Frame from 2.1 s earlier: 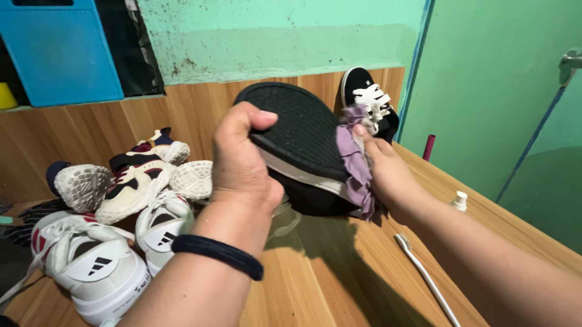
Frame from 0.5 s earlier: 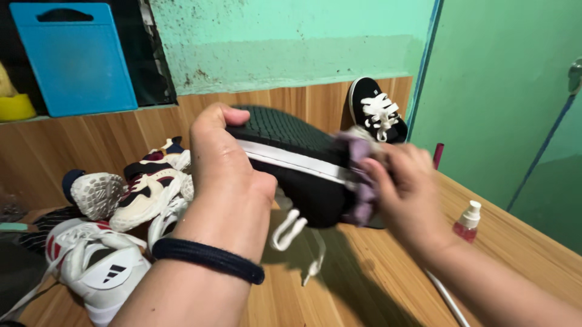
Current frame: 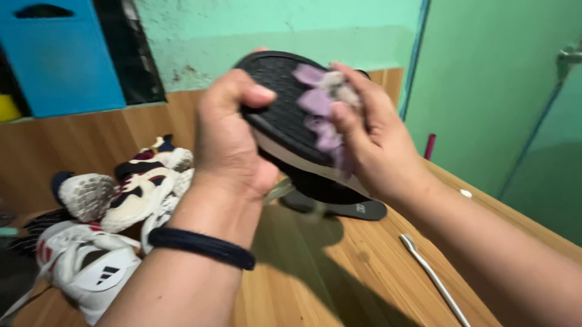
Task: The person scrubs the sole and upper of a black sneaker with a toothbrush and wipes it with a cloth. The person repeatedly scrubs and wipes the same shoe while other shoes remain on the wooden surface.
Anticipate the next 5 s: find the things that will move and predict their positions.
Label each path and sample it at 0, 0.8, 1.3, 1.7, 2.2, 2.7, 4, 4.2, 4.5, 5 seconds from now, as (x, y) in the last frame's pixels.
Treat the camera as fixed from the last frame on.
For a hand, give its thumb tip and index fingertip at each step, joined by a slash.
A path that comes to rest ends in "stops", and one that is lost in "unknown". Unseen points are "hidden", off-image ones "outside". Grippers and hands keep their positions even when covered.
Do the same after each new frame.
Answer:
black sneaker with white laces: (305, 141) (321, 174) (314, 158) (308, 140) (306, 165) (316, 170) (276, 154) (342, 143) (336, 154) (344, 155)
purple cloth: (323, 109) (308, 77) (340, 105) (381, 180) (366, 185) (350, 185) (401, 144) (370, 163) (366, 168) (366, 180)
left hand: (261, 89)/(274, 55) (295, 32)/(323, 66) (282, 54)/(286, 71) (265, 43)/(270, 57) (274, 63)/(273, 72) (269, 86)/(277, 103) (362, 135)/(343, 157) (307, 103)/(302, 142) (314, 120)/(310, 144) (304, 141)/(306, 133)
right hand: (345, 122)/(349, 91) (319, 41)/(318, 66) (339, 107)/(334, 103) (378, 150)/(350, 169) (359, 152)/(360, 159) (347, 150)/(348, 154) (353, 119)/(336, 126) (374, 115)/(355, 117) (367, 121)/(355, 124) (399, 112)/(374, 116)

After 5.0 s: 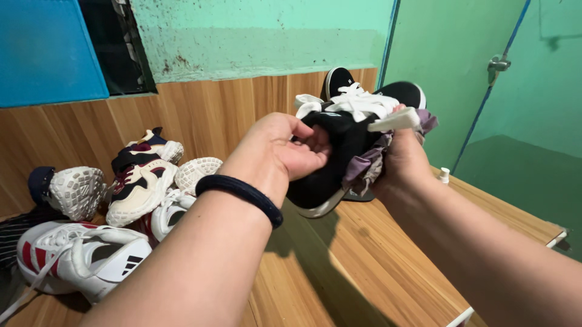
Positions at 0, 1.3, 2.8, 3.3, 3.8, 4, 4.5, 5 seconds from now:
black sneaker with white laces: (350, 141) (331, 167) (353, 158) (339, 144) (369, 148) (366, 153) (384, 153) (339, 138)
purple cloth: (371, 162) (347, 89) (347, 74) (401, 149) (358, 95) (371, 111) (360, 81) (398, 140)
left hand: (312, 129)/(312, 121) (297, 92)/(346, 97) (316, 103)/(347, 98) (303, 95)/(341, 92) (325, 91)/(364, 83) (328, 94)/(366, 92) (349, 96)/(382, 89) (305, 89)/(340, 81)
right hand: (403, 101)/(375, 106) (351, 101)/(340, 88) (355, 78)/(339, 56) (404, 130)/(363, 134) (374, 95)/(360, 79) (378, 117)/(364, 100) (365, 92)/(354, 63) (407, 174)/(380, 157)

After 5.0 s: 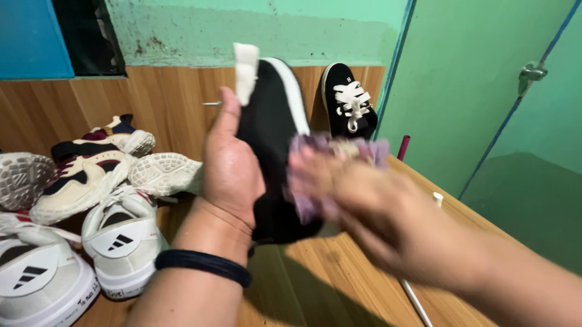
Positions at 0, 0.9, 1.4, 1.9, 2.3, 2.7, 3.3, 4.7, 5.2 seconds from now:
black sneaker with white laces: (271, 150) (303, 165) (301, 182) (281, 164) (293, 167) (316, 173) (316, 143) (295, 171) (271, 166)
purple cloth: (327, 163) (314, 104) (379, 214) (295, 154) (371, 140) (345, 100) (363, 64) (389, 142) (371, 138)
left hand: (224, 87)/(276, 79) (278, 90)/(312, 80) (296, 134)/(315, 138) (270, 103)/(301, 113) (276, 110)/(301, 103) (327, 115)/(351, 137) (368, 188)/(355, 179) (229, 100)/(302, 112) (360, 202)/(358, 211)
right hand: (334, 210)/(302, 183) (312, 126)/(299, 98) (385, 171)/(382, 201) (302, 160)/(295, 138) (373, 126)/(360, 116) (342, 102)/(343, 75) (341, 70)/(351, 85) (361, 89)/(343, 86) (360, 108)/(344, 124)

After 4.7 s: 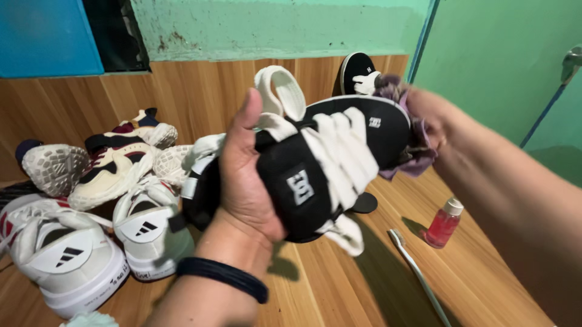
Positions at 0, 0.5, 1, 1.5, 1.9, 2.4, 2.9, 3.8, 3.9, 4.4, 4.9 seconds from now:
black sneaker with white laces: (309, 163) (286, 158) (264, 141) (288, 150) (283, 140) (257, 154) (273, 131) (268, 139) (273, 140) (276, 147) (279, 127)
purple cloth: (409, 136) (390, 131) (313, 108) (293, 83) (394, 127) (257, 101) (393, 105) (339, 89) (375, 104) (282, 99) (396, 112)
left hand: (245, 92)/(317, 104) (375, 195)/(373, 205) (357, 195)/(347, 144) (372, 190)/(362, 197) (365, 177)/(361, 191) (341, 171)/(354, 164) (345, 138)/(366, 147) (352, 165)/(364, 182) (353, 169)/(362, 181) (360, 165)/(365, 174) (344, 130)/(369, 134)
right hand: (381, 81)/(362, 78) (379, 101)/(362, 117) (325, 95)/(296, 76) (303, 28)/(283, 33) (383, 81)/(380, 98) (253, 95)/(269, 105) (409, 76)/(387, 94) (332, 66)/(346, 80) (359, 62)/(380, 79) (288, 85)/(296, 91) (394, 76)/(379, 100)

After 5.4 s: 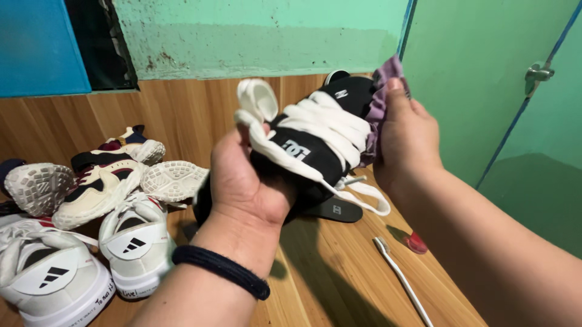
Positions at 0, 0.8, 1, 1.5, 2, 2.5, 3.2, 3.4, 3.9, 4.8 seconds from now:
black sneaker with white laces: (305, 141) (290, 117) (295, 122) (277, 112) (278, 119) (306, 127) (303, 93) (307, 94) (276, 116) (278, 135)
purple cloth: (382, 104) (319, 225) (379, 96) (368, 156) (338, 180) (376, 79) (332, 233) (352, 201) (356, 170) (328, 161)
left hand: (260, 119)/(276, 108) (205, 79)/(253, 56) (214, 80)/(265, 66) (185, 80)/(243, 66) (185, 107)/(244, 82) (221, 134)/(272, 106) (204, 112)/(260, 72) (192, 99)/(270, 90) (278, 93)/(306, 113) (256, 83)/(293, 101)
right hand: (399, 80)/(379, 91) (331, 175)/(323, 190) (375, 79)/(359, 76) (348, 168)/(329, 163) (358, 180)/(343, 170) (379, 94)/(367, 79) (353, 145)/(317, 158) (360, 123)/(325, 136) (353, 120)/(343, 130) (341, 186)/(329, 149)

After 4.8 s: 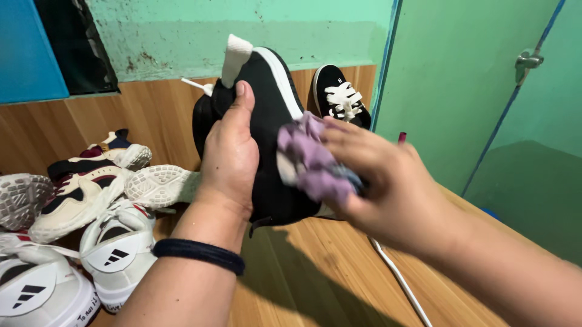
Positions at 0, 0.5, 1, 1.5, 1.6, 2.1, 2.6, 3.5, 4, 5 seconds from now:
black sneaker with white laces: (264, 136) (242, 120) (275, 121) (275, 125) (265, 131) (233, 150) (258, 148) (255, 128) (326, 106) (296, 108)
purple cloth: (314, 162) (284, 92) (356, 162) (378, 92) (364, 84) (322, 104) (323, 99) (361, 102) (376, 130) (344, 116)
left hand: (237, 84)/(278, 101) (268, 102)/(301, 107) (256, 96)/(297, 89) (326, 97)/(336, 96) (313, 99)/(326, 96) (313, 128)/(328, 135) (315, 113)/(331, 111) (347, 125)/(347, 159) (283, 66)/(324, 67) (225, 47)/(294, 45)
right hand: (329, 186)/(314, 149) (284, 104)/(296, 104) (362, 114)/(318, 113) (395, 65)/(365, 78) (372, 49)/(343, 71) (346, 78)/(329, 102) (358, 74)/(336, 109) (347, 30)/(321, 52) (396, 79)/(364, 84) (342, 115)/(337, 95)

